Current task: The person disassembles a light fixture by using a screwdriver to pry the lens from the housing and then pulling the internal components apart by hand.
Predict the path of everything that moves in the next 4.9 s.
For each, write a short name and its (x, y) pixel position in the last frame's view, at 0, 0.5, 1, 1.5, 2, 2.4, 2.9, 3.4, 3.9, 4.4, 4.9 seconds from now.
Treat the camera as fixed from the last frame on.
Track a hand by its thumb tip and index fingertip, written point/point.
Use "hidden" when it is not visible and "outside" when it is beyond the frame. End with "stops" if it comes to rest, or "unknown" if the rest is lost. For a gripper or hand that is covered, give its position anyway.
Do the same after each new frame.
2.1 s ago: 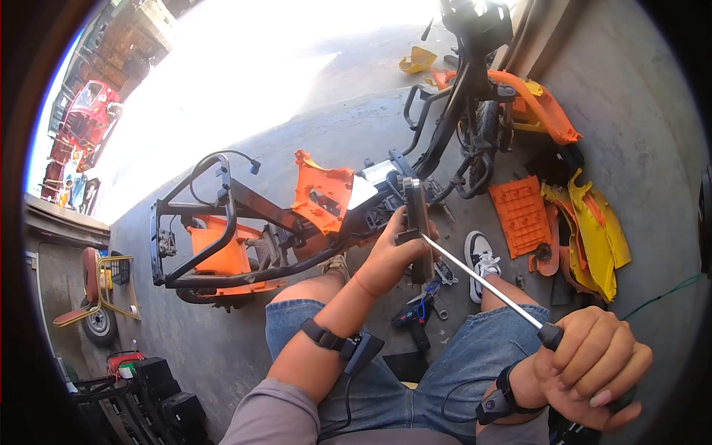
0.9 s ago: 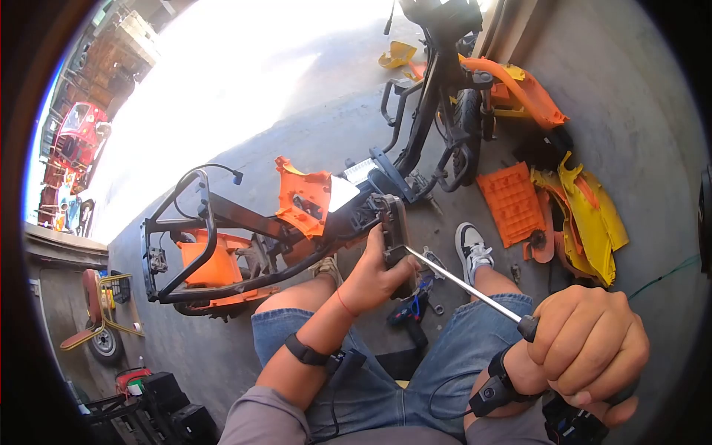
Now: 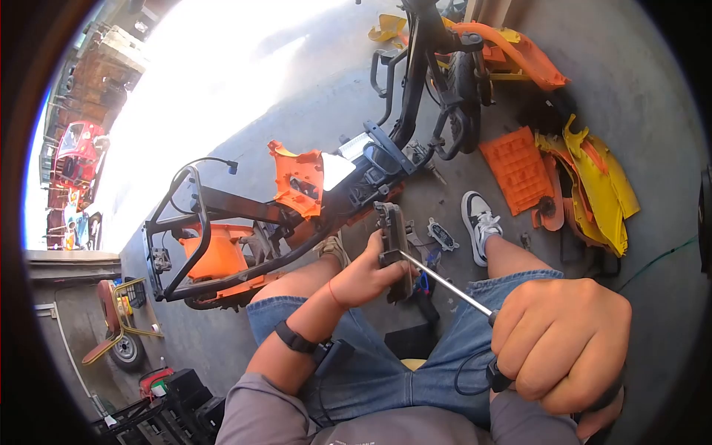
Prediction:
oblong tail light assembly: (394, 247) (403, 250) (406, 234) (407, 237) (398, 223) (399, 230) (405, 249) (409, 253) (412, 258) (416, 256) (419, 248)
long flathead screwdriver: (489, 314) (528, 272) (545, 274) (542, 274) (542, 243) (547, 260) (554, 271) (553, 279) (555, 289) (562, 280) (587, 241)
left hand: (406, 265)/(402, 234) (412, 270)/(412, 241) (420, 253)/(412, 221) (420, 254)/(411, 222) (415, 243)/(398, 213) (415, 254)/(404, 218) (420, 271)/(410, 232) (422, 274)/(413, 236) (423, 280)/(417, 243) (426, 280)/(423, 246) (431, 268)/(424, 231)
right hand: (575, 432)/(546, 398) (656, 337)/(596, 334) (684, 331)/(630, 329) (671, 355)/(620, 340) (677, 272)/(630, 265) (669, 332)/(625, 314) (661, 335)/(618, 325) (652, 350)/(615, 340) (648, 364)/(611, 352) (652, 361)/(612, 354) (697, 259)/(663, 265)

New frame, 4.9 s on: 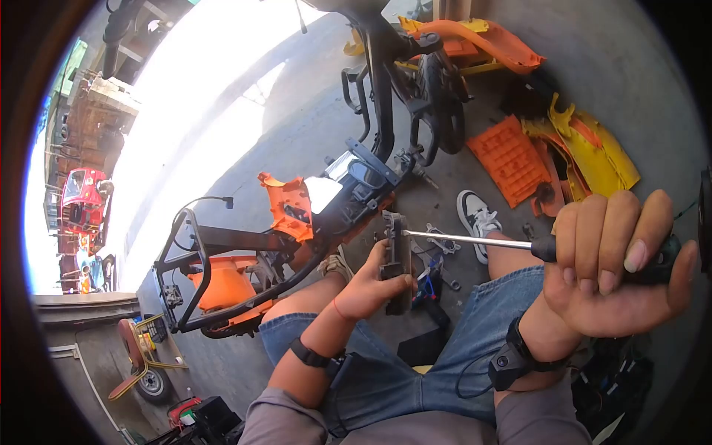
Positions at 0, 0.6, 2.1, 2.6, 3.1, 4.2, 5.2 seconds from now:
oblong tail light assembly: (397, 260) (390, 265) (395, 278) (399, 283) (399, 287) (396, 281) (374, 240)
long flathead screwdriver: (531, 246) (501, 235) (511, 251) (512, 259) (513, 264) (513, 242) (438, 217)
left hand: (409, 279)/(403, 243) (401, 282)/(389, 246) (404, 299)/(397, 261) (407, 304)/(401, 265) (407, 307)/(404, 270) (407, 298)/(402, 267) (348, 217)/(390, 208)
right hand: (691, 248)/(640, 263) (666, 233)/(603, 248) (658, 272)/(601, 274) (648, 298)/(598, 298) (634, 327)/(593, 316) (654, 262)/(596, 266) (439, 158)/(443, 186)

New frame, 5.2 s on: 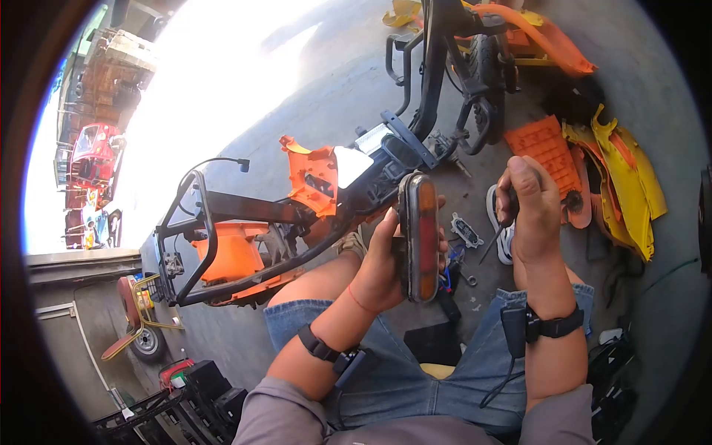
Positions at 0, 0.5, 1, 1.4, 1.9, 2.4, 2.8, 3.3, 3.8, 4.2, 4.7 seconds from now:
oblong tail light assembly: (419, 237) (400, 225) (394, 226) (398, 227) (401, 230) (401, 239) (411, 253) (418, 245) (414, 249) (413, 245) (419, 257)
long flathead screwdriver: (503, 225) (514, 227) (530, 285) (515, 283) (522, 279) (526, 259) (541, 283) (565, 281) (530, 304) (544, 252) (540, 257)
left hand: (395, 206)/(441, 201) (372, 202)/(409, 200) (371, 204)/(403, 207) (378, 207)/(407, 210) (382, 208)/(411, 212) (384, 214)/(412, 225) (398, 225)/(422, 236) (405, 222)/(429, 237) (407, 224)/(426, 247) (406, 226)/(418, 234) (421, 237)/(425, 249)
right hand: (517, 157)/(512, 189) (581, 175)/(546, 199) (679, 322)/(637, 323) (675, 318)/(627, 318) (673, 309)/(634, 316) (669, 242)/(632, 259) (689, 289)/(640, 301) (699, 268)/(666, 286) (643, 393)/(604, 367) (683, 230)/(621, 236) (678, 236)/(614, 254)

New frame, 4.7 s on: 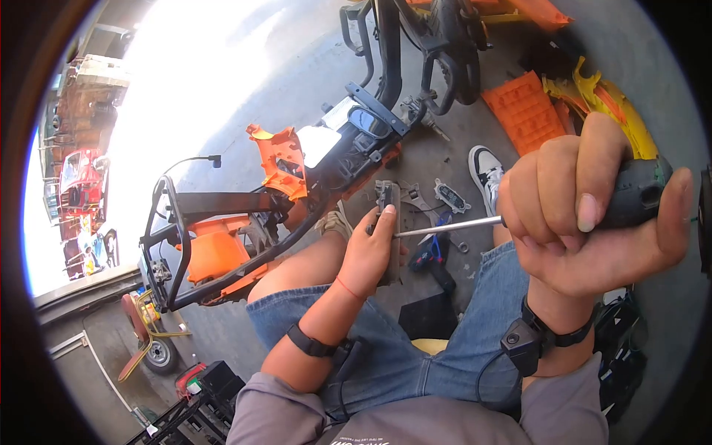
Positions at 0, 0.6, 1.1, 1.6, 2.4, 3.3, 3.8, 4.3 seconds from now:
oblong tail light assembly: (389, 229) (399, 239) (401, 244) (400, 247) (378, 200) (381, 207) (396, 222) (366, 201)
long flathead screwdriver: (500, 219) (515, 230) hidden hidden (556, 235) (523, 263) (496, 279) (526, 224)
left hand: (388, 208)/(396, 220) (393, 210)/(406, 231) (397, 215)/(412, 237) (400, 217)/(413, 242) (361, 173)/(390, 187) (369, 183)/(390, 200) (393, 195)/(405, 214) (349, 176)/(371, 184)

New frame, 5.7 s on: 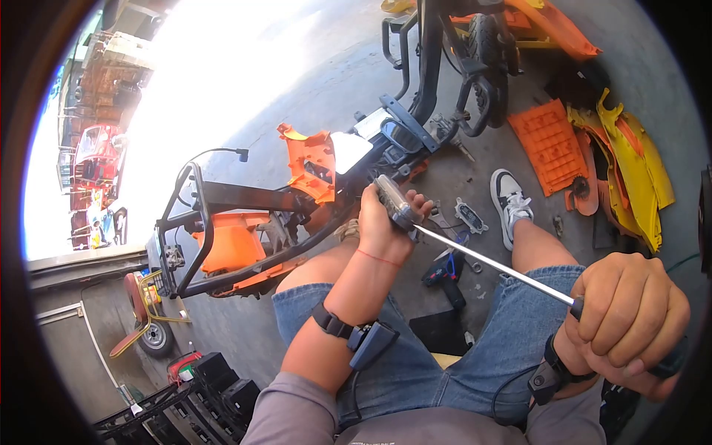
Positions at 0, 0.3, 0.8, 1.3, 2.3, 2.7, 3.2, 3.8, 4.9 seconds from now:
oblong tail light assembly: (396, 202) (397, 202) (389, 206) (357, 190) (341, 204) (348, 202) (355, 203) (344, 192) (396, 185)
long flathead screwdriver: (558, 296) (556, 297) (506, 317) (518, 277) (273, 432) (258, 438) outside (399, 405) (575, 250)
left hand: (376, 184)/(400, 185) (377, 185)/(401, 186) (373, 188)/(394, 192) (325, 191)/(355, 177) (315, 193)/(337, 185) (317, 192)/(351, 182) (332, 189)/(355, 186) (307, 176)/(354, 171) (378, 169)/(410, 164)

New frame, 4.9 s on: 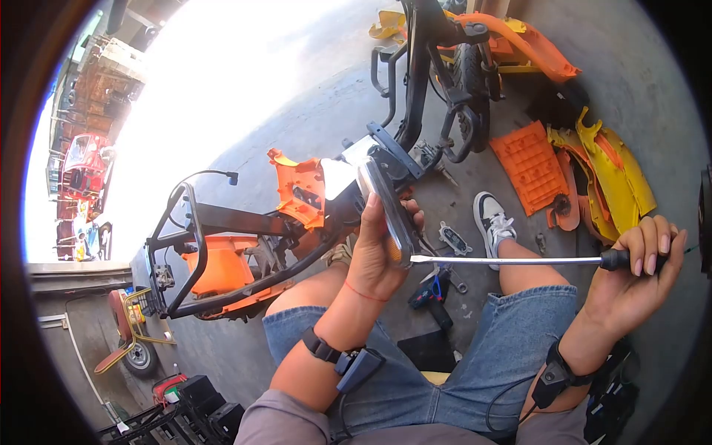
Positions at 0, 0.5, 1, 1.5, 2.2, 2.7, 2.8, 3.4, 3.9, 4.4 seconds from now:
oblong tail light assembly: (388, 211) (385, 214) (383, 211) (382, 205) (371, 201) (388, 196) (381, 197) (362, 196) (358, 197) (358, 191)
long flathead screwdriver: (556, 261) (563, 269) (564, 282) (565, 280) (564, 288) (577, 248) (569, 243) (562, 251) (554, 226) (547, 222)
left hand: (372, 197)/(401, 192) (365, 192)/(380, 188) (363, 193)/(378, 190) (359, 191)/(375, 186) (364, 179)/(372, 179) (387, 180)/(394, 178) (378, 179)/(388, 174) (368, 178)/(374, 181) (370, 180)/(376, 180) (379, 182)/(380, 178)
right hand: (680, 234)/(670, 239) (681, 285)/(679, 273) (675, 338)/(681, 316) (673, 352)/(682, 328) (671, 366)/(681, 322) (691, 284)/(674, 281) (686, 272)/(669, 273) (678, 286)/(665, 285) (669, 223)/(656, 240) (647, 206)/(635, 223)

